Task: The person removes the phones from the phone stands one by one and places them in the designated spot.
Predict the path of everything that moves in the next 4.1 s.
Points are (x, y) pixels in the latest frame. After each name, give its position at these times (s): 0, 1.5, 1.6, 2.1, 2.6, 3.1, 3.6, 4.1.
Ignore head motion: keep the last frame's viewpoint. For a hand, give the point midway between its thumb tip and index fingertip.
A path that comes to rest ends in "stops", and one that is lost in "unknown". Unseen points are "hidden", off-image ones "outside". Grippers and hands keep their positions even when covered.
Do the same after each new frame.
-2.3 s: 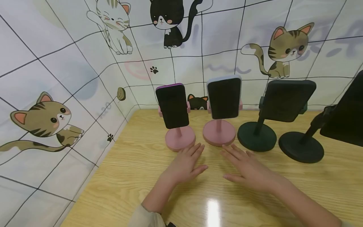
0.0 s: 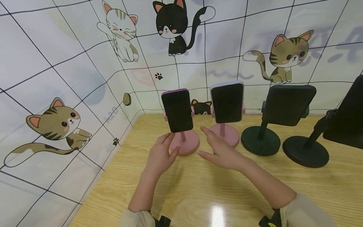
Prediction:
phone with purple case: (178, 111) (178, 111) (178, 111) (178, 111) (180, 114) (182, 119) (183, 121) (186, 124)
pink phone stand: (183, 137) (183, 137) (183, 137) (184, 137) (184, 137) (184, 140) (184, 141) (187, 147)
left hand: (179, 141) (168, 120) (168, 118) (171, 113) (173, 116) (175, 125) (176, 127) (179, 130)
right hand: (202, 140) (196, 116) (196, 115) (195, 110) (194, 113) (196, 119) (197, 122) (200, 126)

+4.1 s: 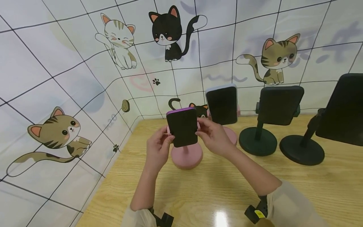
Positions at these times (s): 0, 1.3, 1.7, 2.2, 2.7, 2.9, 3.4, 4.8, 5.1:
phone with purple case: (183, 127) (220, 134) (239, 134) (258, 139) (260, 146) (260, 148) (261, 152) (263, 150) (260, 149)
pink phone stand: (185, 149) (219, 163) (233, 165) (247, 169) (247, 174) (248, 174) (249, 177) (248, 177) (241, 177)
left hand: (177, 133) (210, 141) (226, 142) (243, 148) (246, 155) (246, 157) (247, 160) (257, 147) (259, 151)
right hand: (197, 128) (238, 138) (257, 142) (277, 148) (279, 155) (279, 157) (280, 160) (274, 151) (249, 139)

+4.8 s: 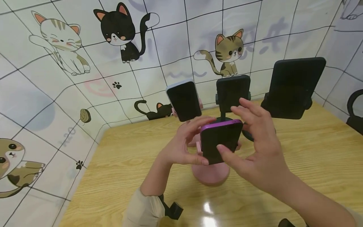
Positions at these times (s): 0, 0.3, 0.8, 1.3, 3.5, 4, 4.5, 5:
phone with purple case: (219, 141) (215, 141) (213, 139) (213, 139) hidden hidden (257, 153) (252, 162)
pink phone stand: (210, 167) (205, 168) (205, 168) (205, 168) (208, 161) (212, 160) (205, 157) (184, 154)
left hand: (214, 139) (216, 142) (215, 146) (213, 147) (221, 146) (221, 144) (209, 142) (183, 141)
right hand: (231, 139) (205, 134) (206, 130) (208, 132) unknown

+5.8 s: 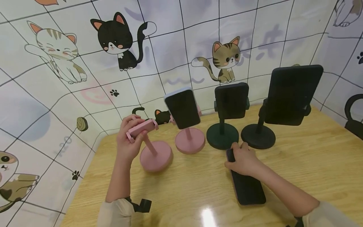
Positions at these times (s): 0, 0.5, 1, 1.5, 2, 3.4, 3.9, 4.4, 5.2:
left hand: (148, 127) (147, 123) (148, 121) (148, 121) (148, 121) (147, 121) (142, 121) (137, 131) (177, 120)
right hand: (232, 157) (231, 159) (231, 159) (230, 161) (230, 161) (231, 161) (230, 162) (227, 154) (201, 111)

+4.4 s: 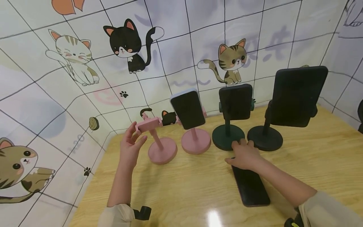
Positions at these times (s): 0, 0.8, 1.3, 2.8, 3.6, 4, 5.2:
phone with light blue case: (188, 109) (188, 109) (188, 110) (194, 123) (208, 144) (209, 146) (201, 148)
pink phone stand: (194, 134) (194, 134) (194, 135) (199, 150) (209, 169) (210, 171) (195, 167)
left hand: (144, 130) (182, 120) (184, 117) (189, 135) (201, 157) (202, 158) (207, 146)
right hand: (232, 155) (206, 112) (202, 113) (215, 131) (231, 153) (228, 153) unknown

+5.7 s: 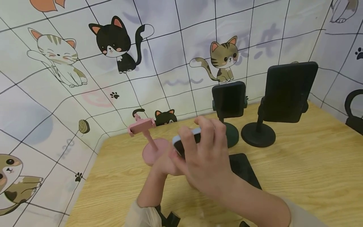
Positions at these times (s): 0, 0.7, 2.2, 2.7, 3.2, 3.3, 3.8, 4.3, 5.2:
phone with light blue case: (192, 145) (194, 144) (198, 150) (201, 158) (218, 159) (222, 160) (280, 173) (279, 177) (276, 175)
pink phone stand: (192, 173) (195, 179) (192, 177) (192, 177) (196, 172) (198, 167) (187, 143) (185, 138) (184, 137)
left hand: (198, 147) (202, 148) (203, 157) (202, 155) (204, 149) (203, 147) (191, 124) (190, 120) (185, 118)
right hand: (181, 140) (184, 137) (189, 145) (194, 154) unknown

